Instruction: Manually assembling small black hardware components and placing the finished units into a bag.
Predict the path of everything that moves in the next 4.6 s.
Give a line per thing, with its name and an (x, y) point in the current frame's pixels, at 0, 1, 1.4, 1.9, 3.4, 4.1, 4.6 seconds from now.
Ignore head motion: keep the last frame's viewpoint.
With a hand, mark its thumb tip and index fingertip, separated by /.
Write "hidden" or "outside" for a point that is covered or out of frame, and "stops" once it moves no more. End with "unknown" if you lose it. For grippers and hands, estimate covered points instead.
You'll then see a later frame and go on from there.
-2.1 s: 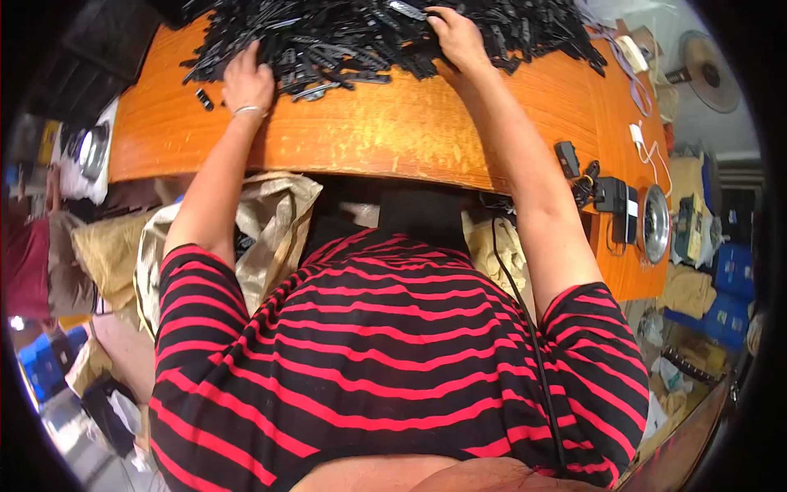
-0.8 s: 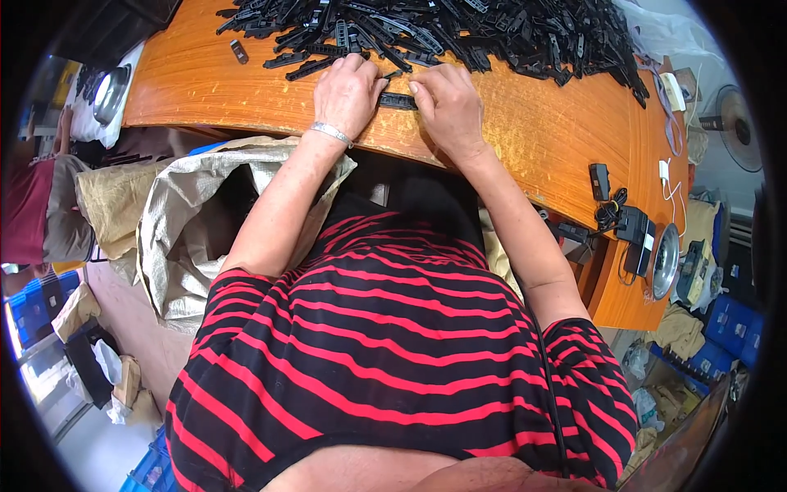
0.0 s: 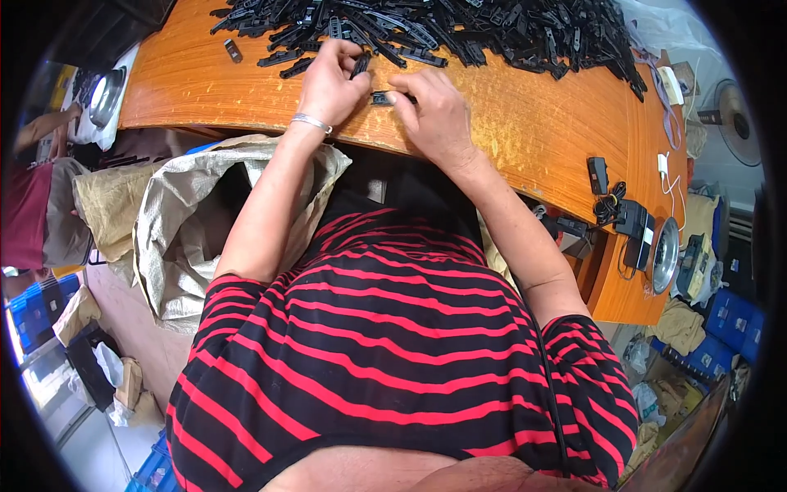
black plastic clip base: (384, 98) (397, 100) (393, 106) (400, 101) hidden hidden hidden
black ribbed plastic lever: (360, 65) (400, 92) (396, 96) (400, 95) hidden hidden hidden
black plastic clip base: hidden hidden hidden hidden (476, 63) (398, 103) (397, 104)
black ribbed plastic lever: hidden hidden hidden hidden (348, 61) (378, 87) (399, 96)
left hand: (366, 73)/(354, 53) (390, 86)/(378, 87) (390, 92)/(372, 96) (394, 92)/(371, 89) (339, 72)/(335, 62) (361, 95)/(364, 89) (390, 82)/(382, 79)
right hand: (393, 92)/(398, 80) (408, 84)/(415, 87) (405, 88)/(419, 91) (408, 94)/(427, 97) (486, 65)/(487, 58) (414, 85)/(419, 79) (414, 100)/(421, 112)

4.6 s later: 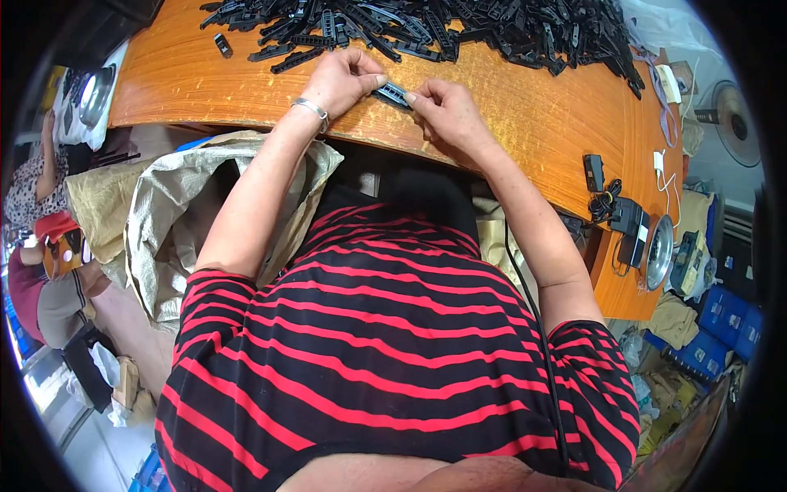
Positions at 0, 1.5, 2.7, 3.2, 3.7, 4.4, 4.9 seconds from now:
black ribbed plastic lever: hidden hidden (392, 77) (400, 89) (401, 94) hidden hidden
black ribbed plastic lever: hidden hidden (468, 64) (468, 64) (468, 64) (468, 64) (447, 72)
left hand: (383, 77)/(375, 74) (265, 119)/(259, 111) (387, 76)/(382, 70) (391, 77)/(383, 76) (395, 83)/(378, 84) (261, 149)/(248, 148) (367, 75)/(368, 54)
right hand: (407, 96)/(415, 107) (465, 50)/(464, 42) (407, 79)/(415, 63) (415, 92)/(419, 95) (412, 93)/(425, 101) (446, 90)/(453, 88) (456, 76)/(460, 65)

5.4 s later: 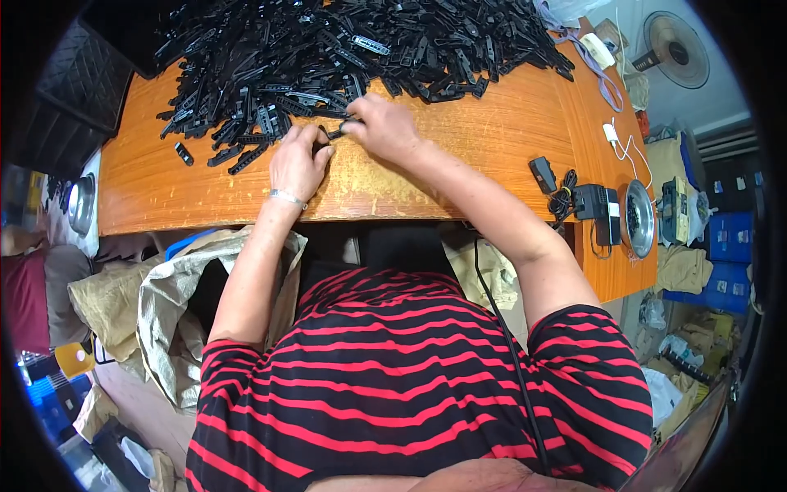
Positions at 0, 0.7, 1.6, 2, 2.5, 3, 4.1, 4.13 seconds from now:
black ribbed plastic lever: (322, 139) (324, 145) (336, 165) (335, 162) (335, 164) (334, 173) hidden hidden
black plastic clip base: hidden (395, 122) (343, 171) (339, 169) (339, 169) (337, 176) hidden hidden
black ribbed plastic lever: (343, 128) (353, 127) stops
black plastic clip base: hidden hidden (413, 101) (413, 101) (413, 101) (413, 101) (402, 107) (397, 112)
left hand: (329, 148)/(320, 142) (316, 155)/(314, 138) (322, 151)/(323, 154) (328, 157)/(322, 158) (331, 156)/(318, 159) (324, 169)/(311, 169) (351, 136)/(339, 128) (350, 136)/(339, 127)
right hand: (350, 123)/(356, 111) (408, 125)/(408, 119) (350, 145)/(356, 150) (347, 156)/(358, 157) (343, 157)/(363, 161) (343, 166)/(361, 169) (413, 113)/(417, 106) (411, 117)/(415, 110)

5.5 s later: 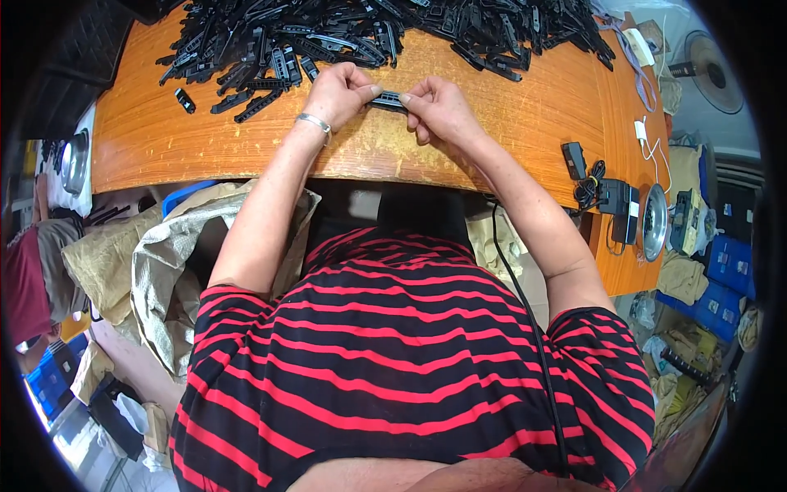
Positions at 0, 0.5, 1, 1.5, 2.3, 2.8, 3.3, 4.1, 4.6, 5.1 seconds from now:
black ribbed plastic lever: (389, 97) (392, 98) (391, 96) (378, 120) hidden hidden hidden hidden hidden hidden
black plastic clip base: (387, 106) (392, 108) (389, 104) (387, 128) hidden hidden hidden hidden hidden hidden
black plastic clip base: hidden hidden hidden hidden (465, 53) (357, 124) (358, 125) (359, 130) (361, 131) hidden
black ribbed plastic lever: (310, 70) (310, 70) (310, 70) (310, 70) (310, 70) (324, 90) (338, 109) (358, 123) (360, 124) hidden
left hand: (378, 86)/(365, 88) (384, 90)/(365, 92) (383, 90)/(365, 89) (381, 126)/(375, 132) (256, 165)/(246, 156) (324, 80)/(314, 71) (339, 94)/(341, 92) (350, 113)/(338, 117) (349, 120)/(329, 120) (228, 253)/(224, 232)
right hand: (402, 96)/(409, 100) (399, 95)/(417, 103) (401, 96)/(415, 99) (404, 123)/(407, 117) (471, 58)/(479, 51) (372, 118)/(373, 113) (365, 98)/(359, 86) (367, 119)/(384, 120) (372, 118)/(387, 118) (462, 74)/(467, 70)

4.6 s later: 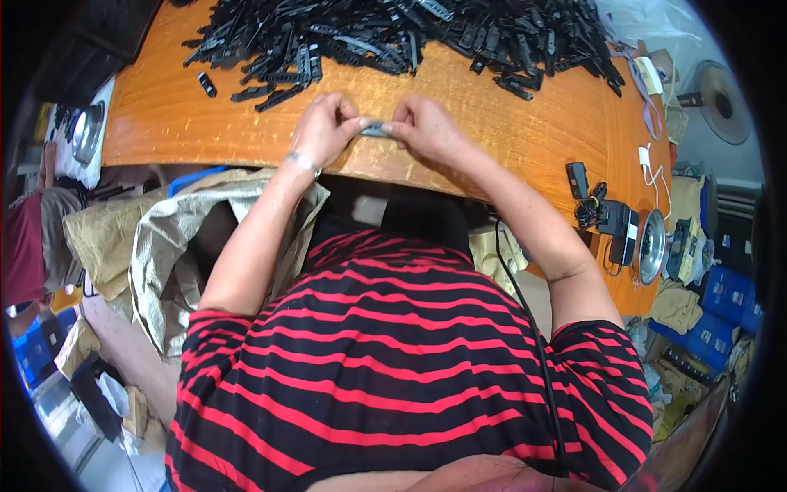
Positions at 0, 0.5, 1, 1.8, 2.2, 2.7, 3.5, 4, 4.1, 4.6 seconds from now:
black plastic clip base: hidden hidden (456, 65) (361, 132) (366, 130) (365, 132) (362, 140) hidden hidden hidden
black ribbed plastic lever: (280, 97) (280, 97) (280, 97) (308, 102) (362, 110) (366, 125) (362, 133) hidden hidden hidden
black plastic clip base: hidden hidden hidden (448, 79) (448, 79) (448, 79) (448, 79) (445, 77) (433, 89) (351, 119)
black ribbed plastic lever: (252, 92) (252, 92) (252, 92) (252, 92) (252, 92) (252, 92) (252, 92) (252, 92) (252, 92) (274, 95)
left hand: (364, 122)/(346, 120) (234, 238)/(231, 218) (250, 183)/(244, 172) (296, 112)/(290, 104) (352, 112)/(349, 104) (356, 119)/(348, 119) (348, 130)/(335, 131) (221, 216)/(214, 199) (236, 167)/(228, 153) (272, 100)/(269, 90)
right hand: (387, 122)/(401, 124) (476, 88)/(481, 85) (463, 76)/(467, 55) (374, 128)/(383, 119) (374, 104)/(374, 99) (378, 121)/(386, 123) (375, 131)/(394, 131) (454, 85)/(459, 71) (441, 96)/(446, 82) (361, 125)/(366, 108)

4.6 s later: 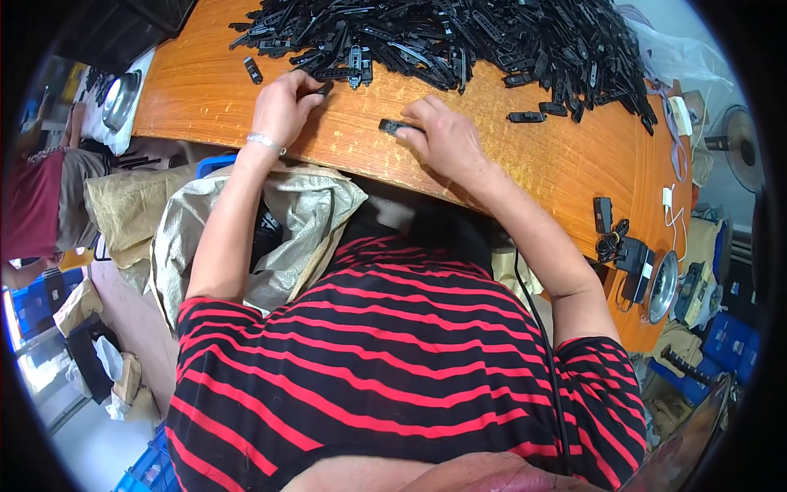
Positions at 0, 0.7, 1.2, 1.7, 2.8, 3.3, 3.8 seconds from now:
black plastic clip base: (395, 127) (400, 132) (399, 133) (389, 147) hidden hidden hidden
black ribbed plastic lever: (318, 91) (401, 122) (400, 125) (390, 141) hidden hidden hidden
black plastic clip piece: (526, 117) (526, 117) (526, 117) (526, 117) (435, 110) (405, 93) (405, 93)
black ribbed plastic lever: hidden hidden hidden hidden (341, 84) (360, 107) (360, 106)
left hand: (316, 96)/(314, 85) (386, 107)/(385, 104) (388, 115)/(379, 116) (363, 135)/(356, 136) (336, 88)/(334, 74) (363, 116)/(350, 102) (364, 114)/(351, 102)
right hand: (402, 133)/(409, 117) (414, 121)/(419, 127) (410, 127)/(420, 131) (415, 136)/(424, 139) (438, 119)/(442, 107) (501, 80)/(500, 70) (470, 117)/(477, 103)

